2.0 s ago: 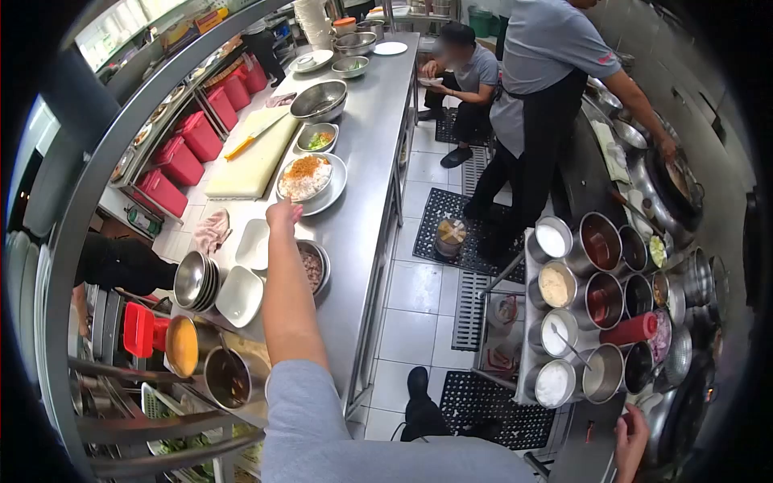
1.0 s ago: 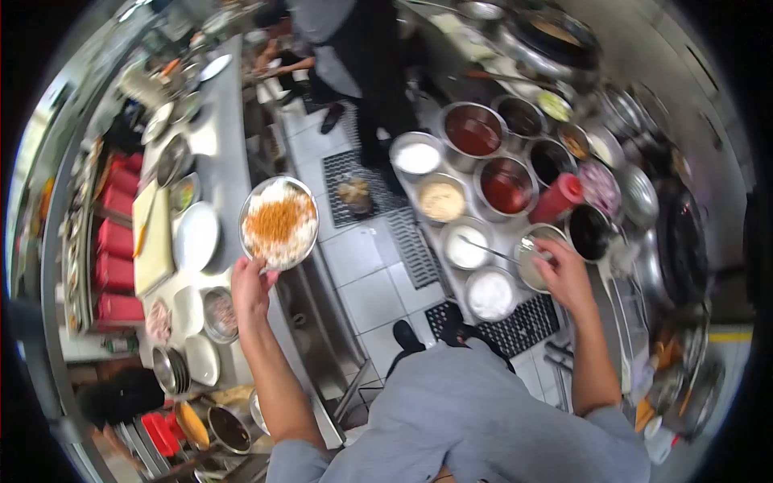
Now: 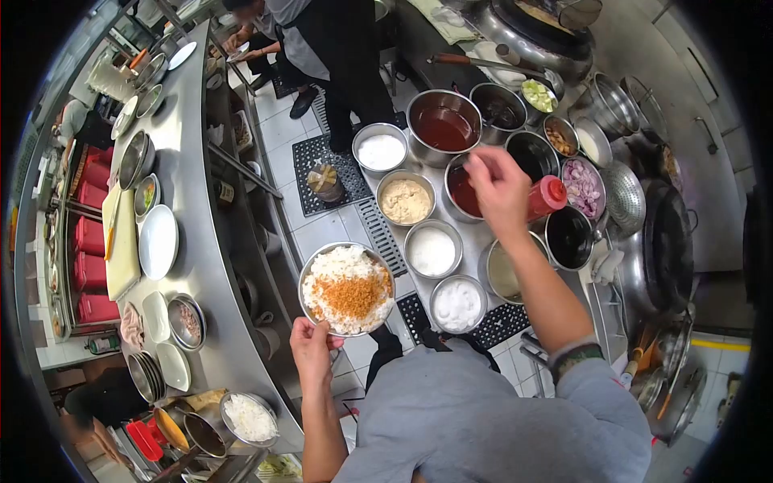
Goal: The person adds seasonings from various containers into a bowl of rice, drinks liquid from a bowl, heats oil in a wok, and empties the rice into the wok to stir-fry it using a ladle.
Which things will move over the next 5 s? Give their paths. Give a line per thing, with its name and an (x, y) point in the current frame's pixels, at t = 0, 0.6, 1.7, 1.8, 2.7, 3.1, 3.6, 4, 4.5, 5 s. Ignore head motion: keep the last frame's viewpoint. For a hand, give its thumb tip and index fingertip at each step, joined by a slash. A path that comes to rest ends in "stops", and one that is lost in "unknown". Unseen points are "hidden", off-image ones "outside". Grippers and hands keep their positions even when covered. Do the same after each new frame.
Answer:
metal bowl of rice with orange topping: (348, 289) (345, 289) (355, 260) (354, 264) (360, 275) (358, 274) (361, 271) (358, 280) (359, 273) (358, 283)
small metal spoon: (430, 204) (400, 142) (418, 183) (421, 185) (438, 198) (449, 197) (442, 209) (434, 205) (436, 220) (458, 249)
left hand: (323, 320)/(320, 326) (321, 322)/(318, 325) (327, 291)/(324, 297) (326, 297)/(324, 302) (332, 306)/(330, 310) (331, 305)/(328, 309) (331, 302)/(327, 306) (329, 311)/(327, 315) (330, 303)/(327, 307) (327, 313)/(325, 318)
right hand: (473, 162)/(473, 156) (424, 134)/(425, 134) (446, 181)/(447, 179) (448, 184)/(449, 181) (464, 192)/(463, 193) (483, 186)/(481, 187) (485, 206)/(483, 205) (464, 198)/(464, 197) (496, 203)/(491, 205) (483, 253)/(481, 253)

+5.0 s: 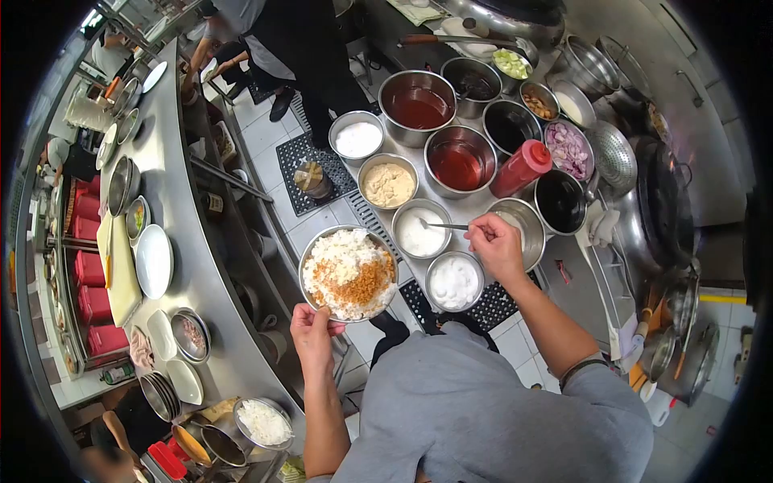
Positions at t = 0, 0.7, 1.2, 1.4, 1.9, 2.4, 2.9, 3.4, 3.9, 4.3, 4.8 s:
metal bowl of rice with orange topping: (349, 273) (364, 275) (354, 281) (351, 282) (346, 270) (388, 312) (695, 320) (686, 201) (660, 171) (645, 177) (706, 292)
small metal spoon: (444, 226) (430, 244) (413, 189) (416, 188) (414, 213) (443, 235) hidden hidden hidden hidden hidden
left hand: (322, 306)/(320, 311) (337, 302)/(333, 306) (327, 311)/(324, 315) (325, 312)/(322, 316) (324, 296)/(321, 299) (332, 325)/(326, 328) (537, 275)/(532, 271) (615, 171)/(609, 165) (601, 159)/(597, 154) (578, 143)/(574, 139) (634, 207)/(624, 202)
right hand: (472, 227)/(470, 227) (497, 224)/(493, 225) (442, 184)/(442, 182) (451, 179)/(449, 182) (470, 193)/(469, 194) (463, 248)/(465, 245) (599, 330)/(598, 321) (623, 360)/(624, 356) (618, 364)/(617, 363) (636, 403)/(632, 401) (642, 401)/(638, 400)

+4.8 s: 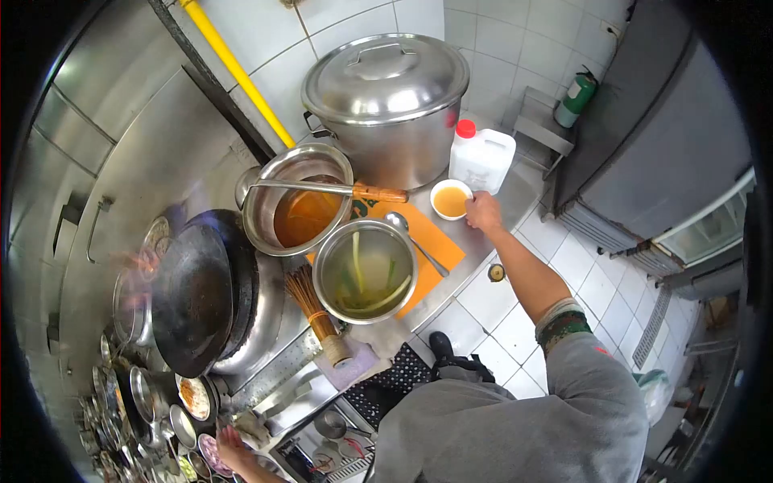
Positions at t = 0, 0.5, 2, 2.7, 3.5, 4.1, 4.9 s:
small white bowl of yellow broth: (451, 200) (485, 206) (441, 444) (489, 323) (506, 288) (510, 254) (460, 201)
left hand: (215, 433)/(218, 428) (367, 423)/(372, 424) (380, 429)/(376, 430) (378, 433)/(378, 432) (375, 431)/(375, 431) (372, 429)/(371, 431) (382, 439)/(381, 441)
right hand: (469, 201)/(469, 207) (509, 182)/(511, 185) (535, 348)/(504, 329) (521, 234)/(508, 235) (572, 242)/(547, 233) (535, 202)/(524, 202) (482, 199)/(481, 206)

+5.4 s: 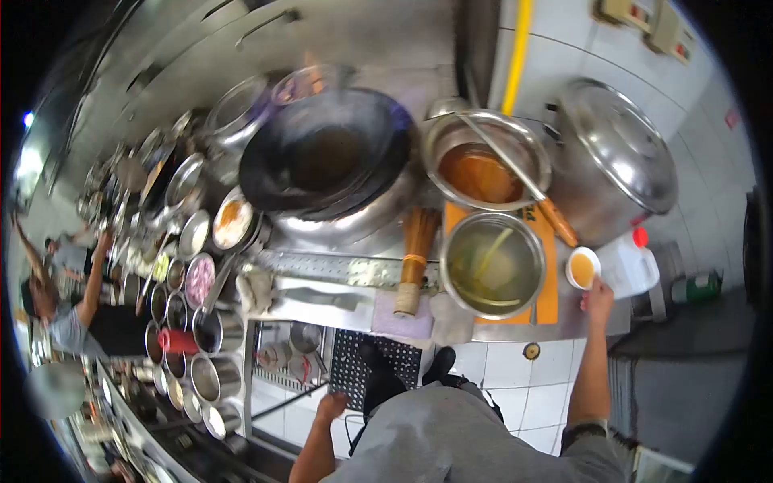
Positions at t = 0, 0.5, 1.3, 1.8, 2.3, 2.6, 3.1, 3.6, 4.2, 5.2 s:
large black wok: (324, 152) (324, 152) (324, 152) (295, 154) (281, 161) (274, 166) (274, 172) (250, 161) (278, 146) (257, 161)
long metal ladle with wooden handle: (507, 163) (507, 163) (507, 163) (507, 163) (507, 163) (507, 163) (507, 163) (508, 150) (407, 146) (343, 172)
left hand: (349, 398)/(346, 399) (343, 316)/(350, 317) (355, 315)/(359, 312) (352, 314)/(356, 311) (351, 314)/(355, 312) (352, 312)/(355, 312) (358, 320)/(363, 323) (274, 290)/(269, 267) (301, 216)/(292, 218) (210, 360)/(203, 340)
right hand: (598, 275)/(589, 289) (522, 386)/(526, 397) (366, 321)/(363, 304) (265, 216)/(273, 208) (257, 207)/(264, 199) (258, 206)/(264, 197) (272, 222)/(284, 215) (549, 219)/(555, 202) (412, 242)/(421, 206) (320, 234)/(331, 212)

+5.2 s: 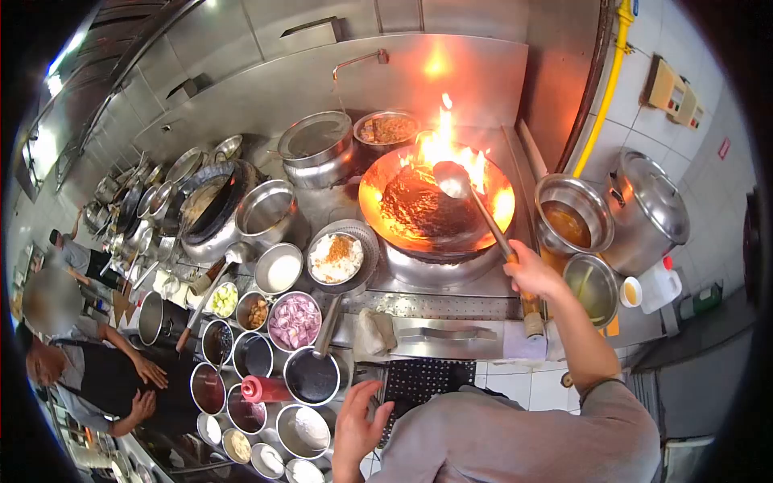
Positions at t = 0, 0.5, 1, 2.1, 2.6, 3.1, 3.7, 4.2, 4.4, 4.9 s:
long metal ladle with wooden handle: (486, 220) (483, 213) (486, 207) (528, 203) (492, 220) (472, 203) (503, 212) (469, 222) (487, 207) (482, 231)
left hand: (392, 406)/(379, 386) (386, 403)/(377, 384) (477, 263)/(466, 250) (390, 393)/(374, 373) (378, 393)/(367, 373) (384, 394)/(375, 376) (387, 387)/(380, 369) (388, 398)/(381, 382) (378, 402)/(370, 387) (392, 390)/(388, 375)
right hand: (506, 270)/(504, 253) (500, 262)/(497, 247) (510, 262)/(506, 242) (557, 255)/(551, 235) (517, 269)/(513, 254) (491, 231)/(492, 228) (527, 269)/(521, 249) (502, 246)/(500, 245) (503, 243)/(502, 237) (516, 261)/(514, 256)

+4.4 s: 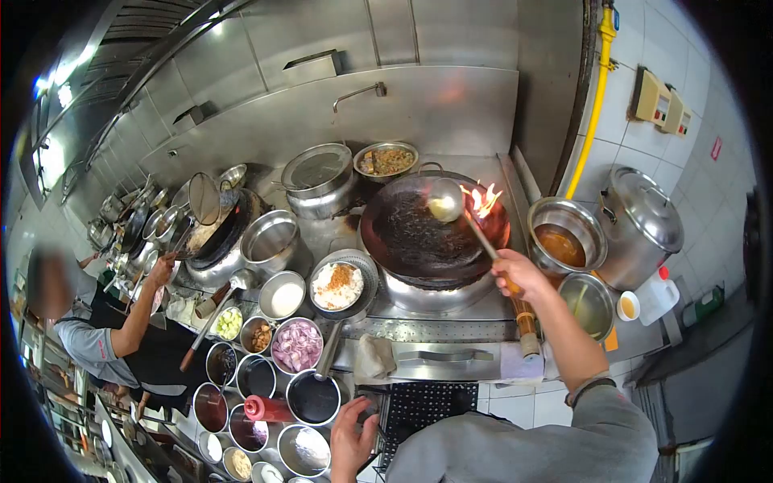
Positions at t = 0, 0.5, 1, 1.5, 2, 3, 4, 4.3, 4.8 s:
long metal ladle with wooden handle: (478, 234) (473, 256) (467, 256) (455, 252) (363, 123) (450, 237) (476, 253) (470, 245) (574, 230)
left hand: (376, 419)/(369, 405) (389, 407)/(385, 393) (369, 429)/(364, 415) (323, 447)/(318, 432) (291, 415)/(285, 402) (299, 436)/(294, 422) (320, 446)/(315, 431) (356, 438)/(351, 422) (438, 413)/(430, 400)
right hand: (494, 267)/(493, 261) (507, 284)/(505, 279) (504, 284)/(495, 277) (485, 302)/(485, 279) (386, 150)/(385, 136) (481, 296)/(484, 270) (489, 295)/(491, 278) (502, 285)/(501, 267) (609, 279)/(602, 256)

